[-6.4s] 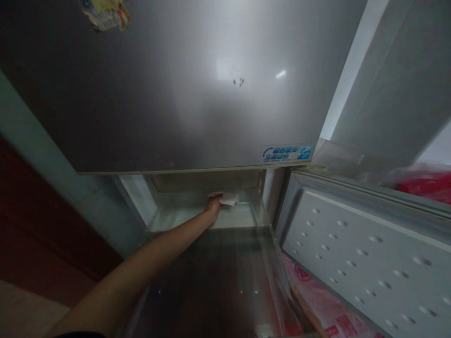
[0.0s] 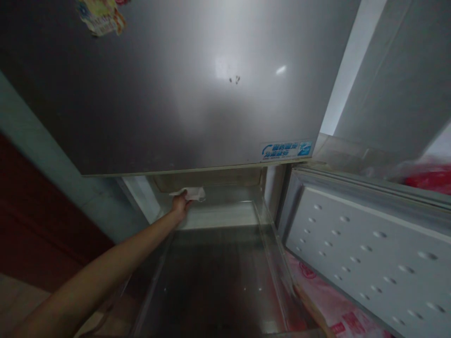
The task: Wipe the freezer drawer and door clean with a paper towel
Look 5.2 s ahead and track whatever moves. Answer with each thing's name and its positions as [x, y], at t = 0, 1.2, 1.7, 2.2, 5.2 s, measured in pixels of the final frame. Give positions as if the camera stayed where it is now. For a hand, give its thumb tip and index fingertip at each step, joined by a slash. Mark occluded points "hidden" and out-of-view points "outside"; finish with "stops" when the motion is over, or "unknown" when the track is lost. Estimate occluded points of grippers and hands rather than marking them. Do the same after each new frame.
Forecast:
white paper towel: [192, 194] [247, 203] [210, 246] [200, 273] [216, 321]
clear plastic freezer drawer: hidden hidden hidden [166, 315] [199, 279]
left hand: [188, 192]/[188, 189] [250, 200]/[248, 198] [208, 251]/[211, 247] [188, 273]/[194, 263] outside

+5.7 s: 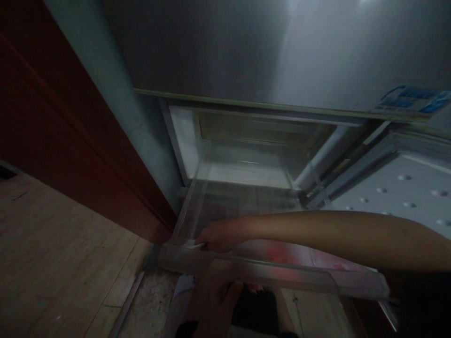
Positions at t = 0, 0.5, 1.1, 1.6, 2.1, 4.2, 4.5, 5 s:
white paper towel: [195, 245] [269, 253] [255, 251] [196, 246] [279, 253] hidden [203, 246] [253, 252]
left hand: [240, 276]/[254, 289] [240, 276]/[259, 291] [240, 277]/[258, 291] [241, 276]/[259, 292] [240, 276]/[259, 291] [241, 277]/[260, 290] [243, 276]/[261, 291] [243, 279]/[262, 295]
right hand: [205, 250]/[205, 257] [281, 259]/[277, 271] [267, 260]/[264, 263] [209, 252]/[204, 261] [289, 259]/[281, 267] unknown

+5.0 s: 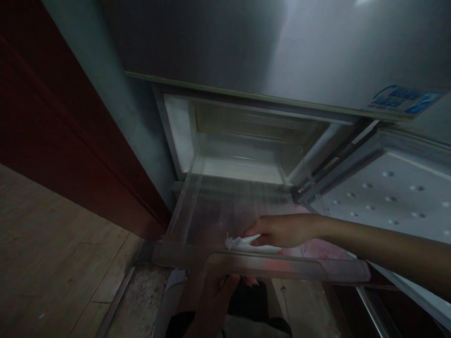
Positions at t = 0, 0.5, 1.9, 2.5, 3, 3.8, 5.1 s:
white paper towel: [247, 244] [286, 246] [314, 251] [187, 237] [247, 245] hidden [265, 244]
right hand: [250, 248]/[245, 261] [292, 251]/[281, 258] [321, 254]/[306, 258] [191, 245]/[198, 257] [254, 250]/[250, 267] unknown

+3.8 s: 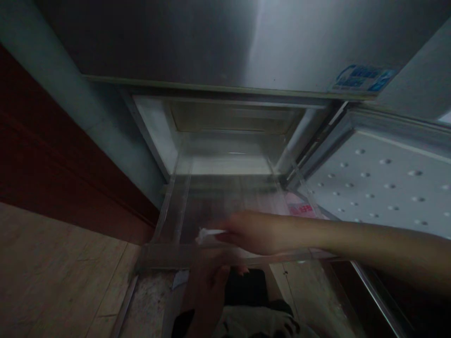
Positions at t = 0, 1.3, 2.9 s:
white paper towel: hidden [253, 233] [227, 237]

